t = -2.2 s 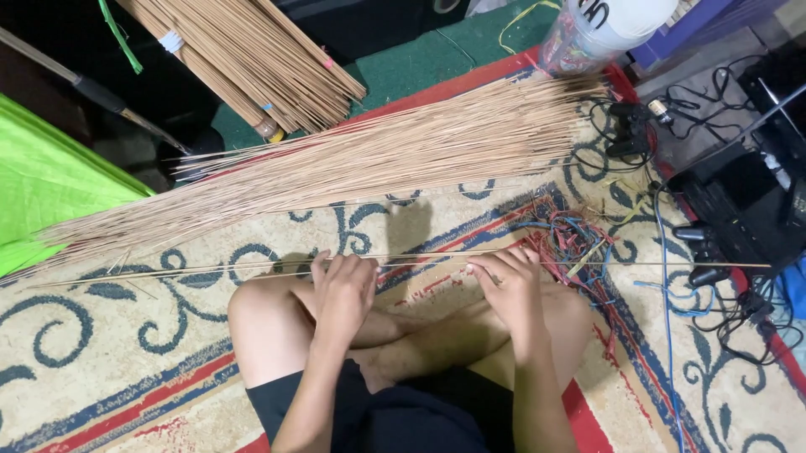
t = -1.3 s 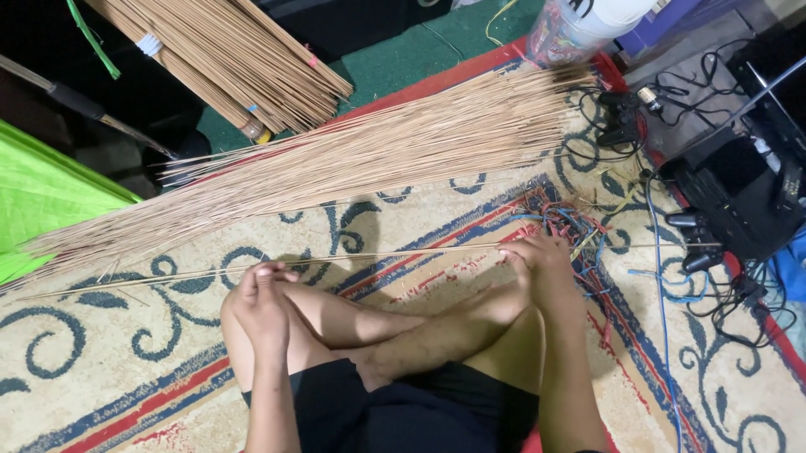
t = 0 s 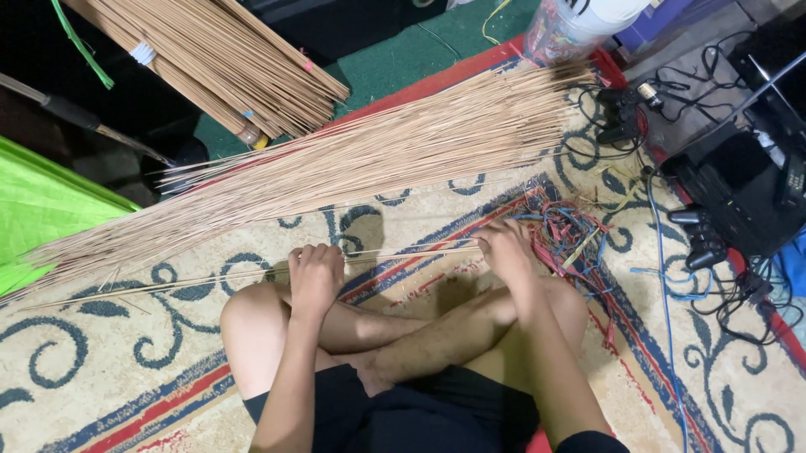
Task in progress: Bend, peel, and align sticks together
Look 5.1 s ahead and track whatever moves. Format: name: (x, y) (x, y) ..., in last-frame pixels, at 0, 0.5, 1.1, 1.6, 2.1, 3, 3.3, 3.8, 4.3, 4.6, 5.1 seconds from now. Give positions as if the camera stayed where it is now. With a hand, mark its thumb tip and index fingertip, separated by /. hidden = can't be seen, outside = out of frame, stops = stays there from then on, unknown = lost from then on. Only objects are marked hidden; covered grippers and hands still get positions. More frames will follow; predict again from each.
thin pale wooden stick: hidden hidden hidden hidden hidden (374, 218) (356, 227) (300, 264) (322, 305) (289, 327) (293, 323)
left hand: (340, 256)/(336, 257) (346, 259)/(342, 261) (357, 267)/(354, 257) (355, 269)/(352, 261) (354, 251)/(344, 243) (355, 230)/(354, 227) (349, 234)/(342, 232) (293, 272)/(291, 275) (368, 305)/(361, 303) (331, 321)/(325, 329) (322, 322)/(317, 324)
right hand: (477, 244)/(474, 241) (457, 264)/(453, 244) (462, 264)/(453, 247) (461, 258)/(452, 252) (446, 248)/(448, 233) (453, 210)/(454, 190) (459, 214)/(460, 211) (495, 225)/(492, 215) (457, 300)/(446, 290) (498, 309)/(491, 303) (519, 306)/(523, 300)

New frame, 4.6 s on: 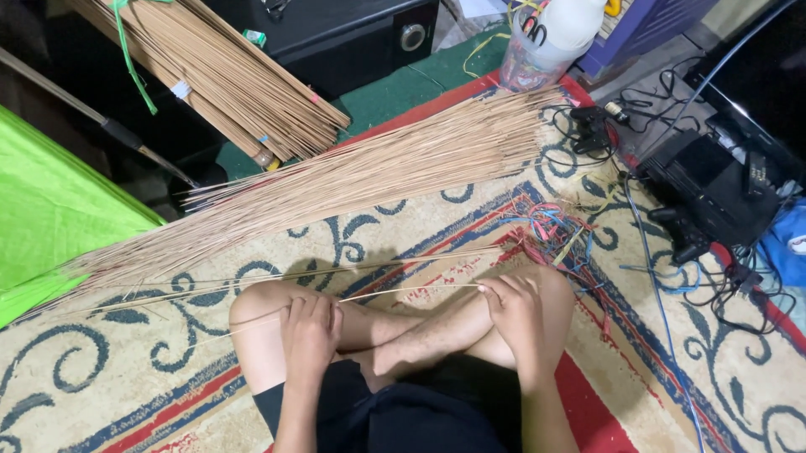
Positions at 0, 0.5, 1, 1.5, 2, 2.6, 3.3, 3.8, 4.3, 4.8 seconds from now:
right hand: (484, 288)/(477, 283) (500, 279)/(503, 272) (503, 280)/(494, 272) (493, 283)/(482, 272) (487, 280)/(483, 261) (493, 280)/(488, 261) (487, 279)/(479, 273) (484, 281)/(473, 270) (484, 284)/(479, 257) (487, 281)/(482, 254)

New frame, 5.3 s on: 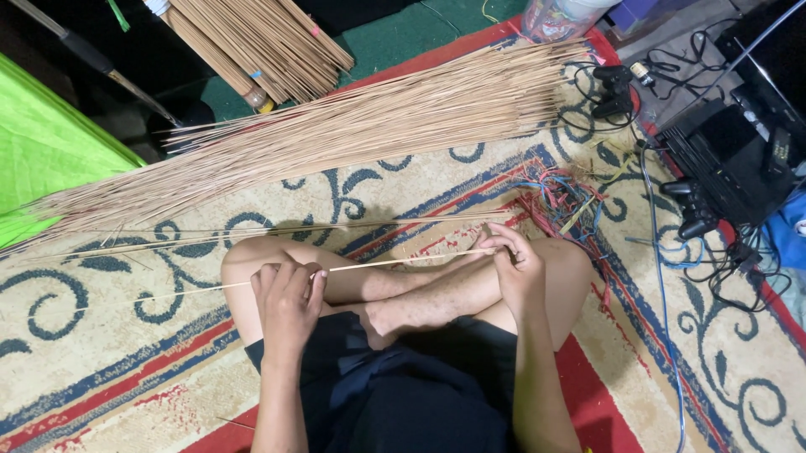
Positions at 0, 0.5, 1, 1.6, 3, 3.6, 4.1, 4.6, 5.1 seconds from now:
thin pale wooden stick: (287, 277) (284, 277) (284, 278) (285, 278) (281, 271) (267, 247) (261, 235) (259, 234) (255, 236)
left hand: (323, 273)/(317, 274) (320, 276)/(314, 278) (316, 275)/(311, 276) (320, 275)/(314, 275) (324, 262)/(315, 267) (356, 241)/(349, 241) (398, 231)/(392, 232) (391, 229)/(384, 234) (388, 234)/(381, 238)
right hand: (499, 254)/(490, 225) (492, 253)/(489, 233) (489, 255)/(489, 231) (497, 252)/(493, 230) (498, 212)/(494, 206) (444, 233)/(436, 226) (449, 230)/(455, 225) (449, 233)/(452, 229) (442, 240)/(447, 237)

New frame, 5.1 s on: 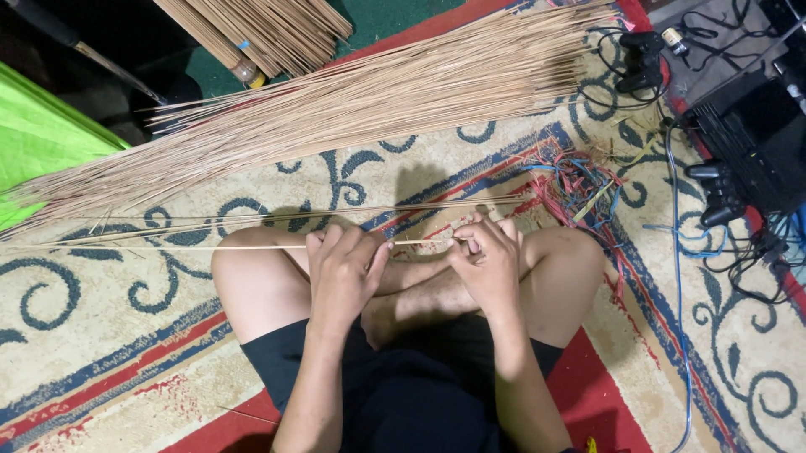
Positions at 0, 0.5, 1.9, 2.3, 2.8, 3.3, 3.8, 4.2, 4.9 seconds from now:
left hand: (390, 244)/(382, 248) (373, 243)/(370, 243) (409, 250)/(396, 251) (401, 250)/(396, 258) (406, 252)/(403, 259) (412, 254)/(403, 257) (405, 254)/(401, 259) (417, 255)/(404, 256) (415, 255)/(409, 256)
right hand: (449, 246)/(455, 244) (472, 252)/(448, 235) (446, 247)/(438, 241) (442, 253)/(433, 245) (446, 252)/(437, 246) (441, 252)/(433, 246) (440, 256)/(441, 241) (440, 253)/(436, 248) (447, 255)/(439, 244)

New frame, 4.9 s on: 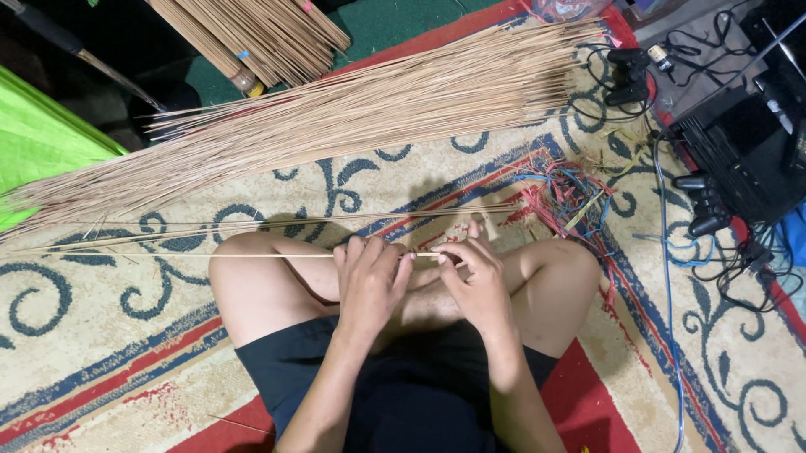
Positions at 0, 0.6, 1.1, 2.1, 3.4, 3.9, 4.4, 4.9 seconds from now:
thin pale wooden stick: (239, 255) (241, 256) (255, 261) (283, 260) (293, 224) hidden hidden hidden
small bunch of thin sticks: (275, 223) (275, 223) (275, 223) (275, 223) (275, 223) (276, 223) (279, 216) (285, 209)
left hand: (411, 258)/(404, 259) (405, 255)/(403, 257) (359, 249)/(361, 254) (349, 256)/(339, 257) (310, 225)/(308, 224) (326, 231)/(334, 223) (326, 229)/(329, 220) (328, 215)/(317, 216)
right hand: (441, 257)/(433, 246) (453, 258)/(435, 252) (462, 256)/(449, 249) (500, 249)/(484, 241) (492, 224)/(489, 221) (491, 226)/(481, 220) (486, 223)/(484, 218) (527, 179)/(523, 166)

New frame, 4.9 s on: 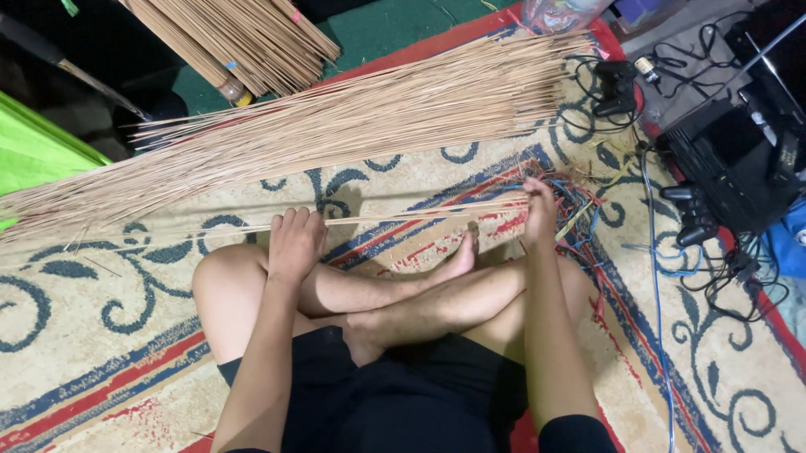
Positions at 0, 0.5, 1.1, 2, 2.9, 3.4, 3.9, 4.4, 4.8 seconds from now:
small bunch of thin sticks: (283, 226) (288, 231) (289, 233) (280, 236) (267, 235) stops
left hand: (325, 228)/(314, 230) (333, 229)/(322, 229) (329, 230)/(321, 229) (329, 234)/(322, 236) (329, 229)/(327, 229) (328, 231)/(327, 234) (339, 237)/(334, 235) stops
right hand: (523, 194)/(519, 180) (572, 183)/(582, 177) (557, 181)/(528, 176) (550, 185)/(505, 183) (467, 223)/(463, 222) (463, 223)/(459, 220) (464, 237)/(461, 235) (465, 232)/(460, 230) (464, 239)/(458, 235)

